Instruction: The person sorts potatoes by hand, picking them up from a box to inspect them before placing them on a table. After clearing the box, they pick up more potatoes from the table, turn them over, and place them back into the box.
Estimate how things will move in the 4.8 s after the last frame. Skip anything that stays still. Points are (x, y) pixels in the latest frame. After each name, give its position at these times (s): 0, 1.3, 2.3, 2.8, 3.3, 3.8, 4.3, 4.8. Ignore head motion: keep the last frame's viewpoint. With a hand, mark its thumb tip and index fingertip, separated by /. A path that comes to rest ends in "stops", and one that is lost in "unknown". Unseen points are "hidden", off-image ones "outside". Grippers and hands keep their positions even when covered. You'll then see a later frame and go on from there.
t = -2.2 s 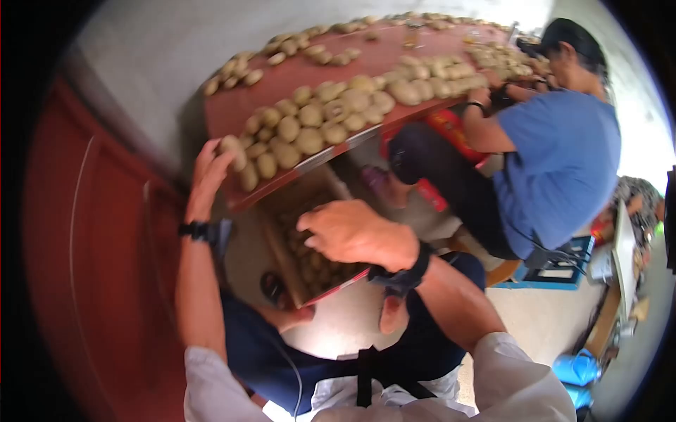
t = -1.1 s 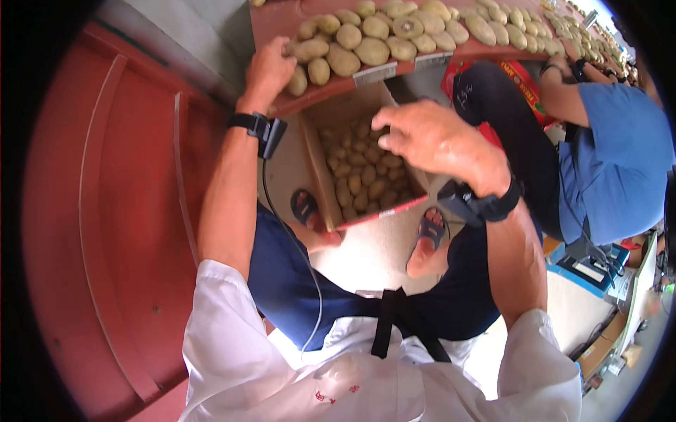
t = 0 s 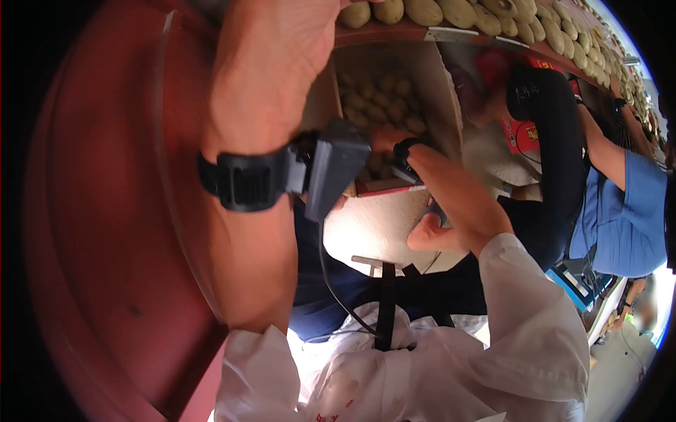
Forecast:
oval potato: hidden (451, 57) hidden hidden hidden outside stops
plump oval potato: hidden hidden hidden hidden hidden hidden (390, 138) outside
right hand: (365, 144)/(365, 145) (466, 71)/(438, 35) (452, 27)/(436, 16) (371, 168)/(369, 164) (350, 176)/(359, 169) (352, 167)/(358, 165) (385, 141)/(379, 134) outside

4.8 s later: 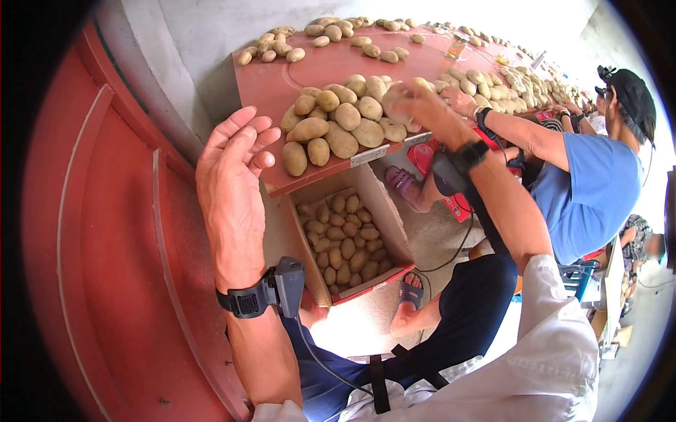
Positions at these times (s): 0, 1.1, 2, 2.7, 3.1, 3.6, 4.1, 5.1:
plump oval potato: (396, 102) (397, 87) (397, 87) (397, 87) (397, 87) (397, 87) hidden hidden
left hand: (251, 127)/(252, 113) (276, 151)/(279, 137) (323, 279)/(339, 261) (358, 294)/(341, 279) (365, 304)/(360, 295) (364, 298)/(357, 288) (363, 295)/(356, 287) (372, 282)/(366, 274)
right hand: (393, 105)/(390, 97) (409, 228)/(400, 215) (374, 381)/(372, 305) (342, 379)/(332, 333) (373, 278)/(372, 256) (390, 287)/(389, 274) (392, 285)/(389, 279) (376, 281)/(376, 279)

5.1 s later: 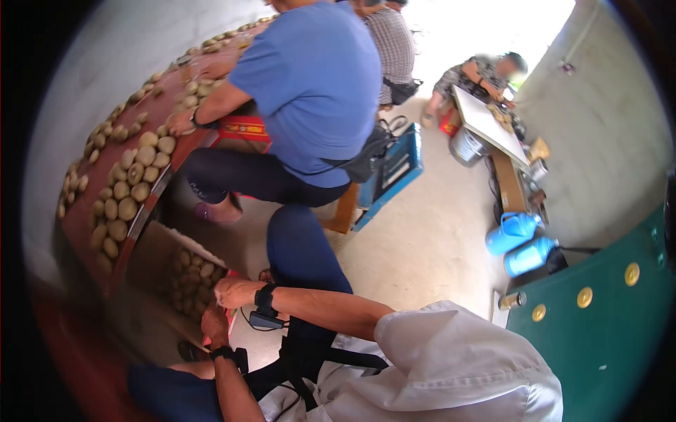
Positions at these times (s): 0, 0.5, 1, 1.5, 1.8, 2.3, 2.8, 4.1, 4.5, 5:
left hand: (220, 306)/(215, 303) (221, 296)/(216, 297) (219, 298)/(216, 294) (224, 300)/(217, 294) (229, 298)/(223, 294) (231, 300)/(224, 296) (229, 306)/(222, 303) (223, 304)/(222, 298) (222, 320)/(222, 318) (225, 327)/(223, 331)
right hand: (221, 303)/(222, 301) (223, 297)/(217, 296) (227, 289)/(218, 278) (202, 352)/(171, 325) (227, 392)/(203, 378) (223, 413)/(199, 400) (152, 384)/(133, 372) (256, 311)/(233, 301) (188, 349)/(180, 352) (184, 359)/(180, 360)

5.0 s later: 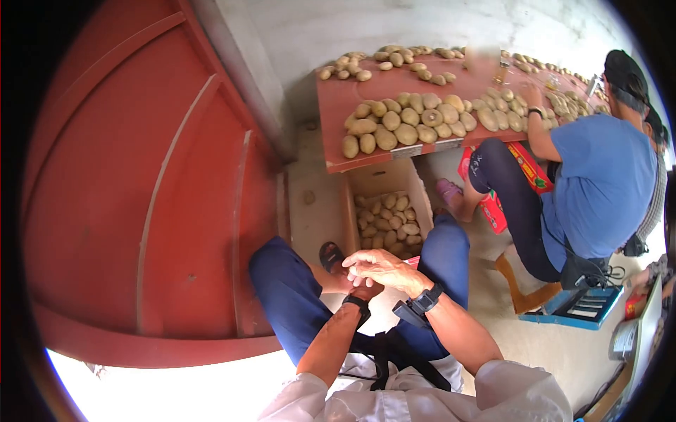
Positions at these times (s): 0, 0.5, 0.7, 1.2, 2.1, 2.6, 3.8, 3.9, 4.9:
left hand: (378, 275)/(373, 275) (383, 276)/(376, 270) (385, 278)/(379, 271) (388, 280)/(384, 268) (386, 284)/(382, 278) (382, 276)/(380, 276) (371, 280)/(366, 277) (372, 282)/(366, 279) (373, 288)/(370, 283)
right hand: (353, 271)/(345, 267) (363, 263)/(353, 261) (362, 262)/(352, 259) (361, 265)/(352, 261) (368, 260)/(359, 259) (369, 260)/(361, 259) (361, 275)/(357, 260) (362, 279)/(357, 263) (360, 282)/(356, 265)

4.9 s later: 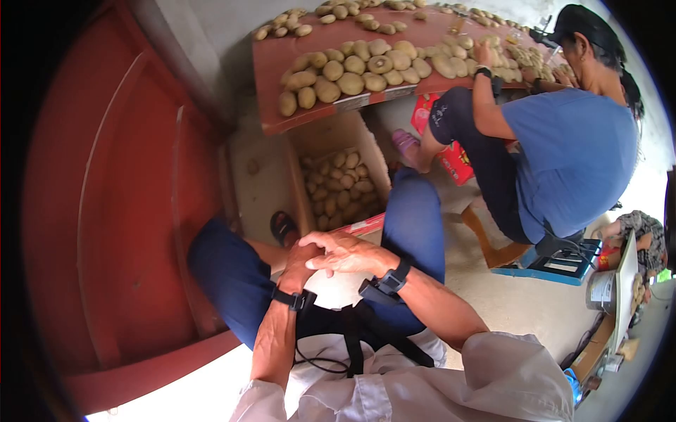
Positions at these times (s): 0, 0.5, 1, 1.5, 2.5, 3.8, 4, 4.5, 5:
left hand: (329, 264)/(326, 259) (328, 262)/(323, 260) (329, 257)/(326, 256) (330, 254)/(326, 247) (335, 253)/(331, 247) (214, 340)/(236, 360) outside outside (162, 230)/(174, 260)
right hand: (311, 266)/(305, 245) (312, 266)/(305, 244) (312, 264)/(305, 240) (314, 262)/(306, 239) (318, 262)/(314, 242) (335, 115)/(321, 112) (324, 118)/(312, 115) (315, 129)/(304, 128) (312, 134)/(299, 134)

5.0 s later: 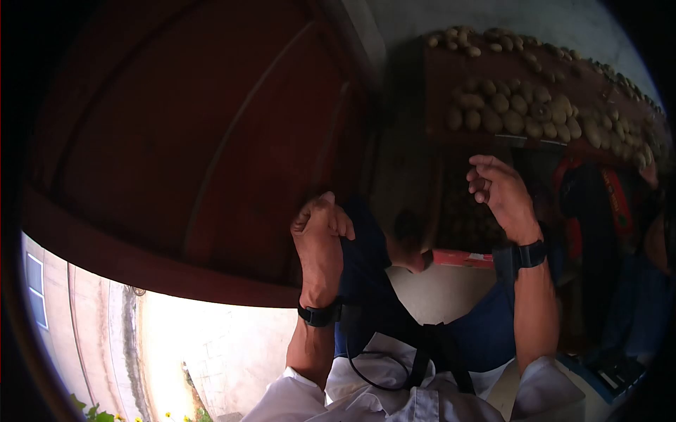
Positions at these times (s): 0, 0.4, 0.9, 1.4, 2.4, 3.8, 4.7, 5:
left hand: (327, 196)/(329, 226) (332, 140)/(327, 158) (342, 151)/(336, 166) (333, 152)/(327, 168) (342, 146)/(343, 153) (454, 254)/(454, 247) (453, 246)/(462, 249) (433, 220)/(447, 219)

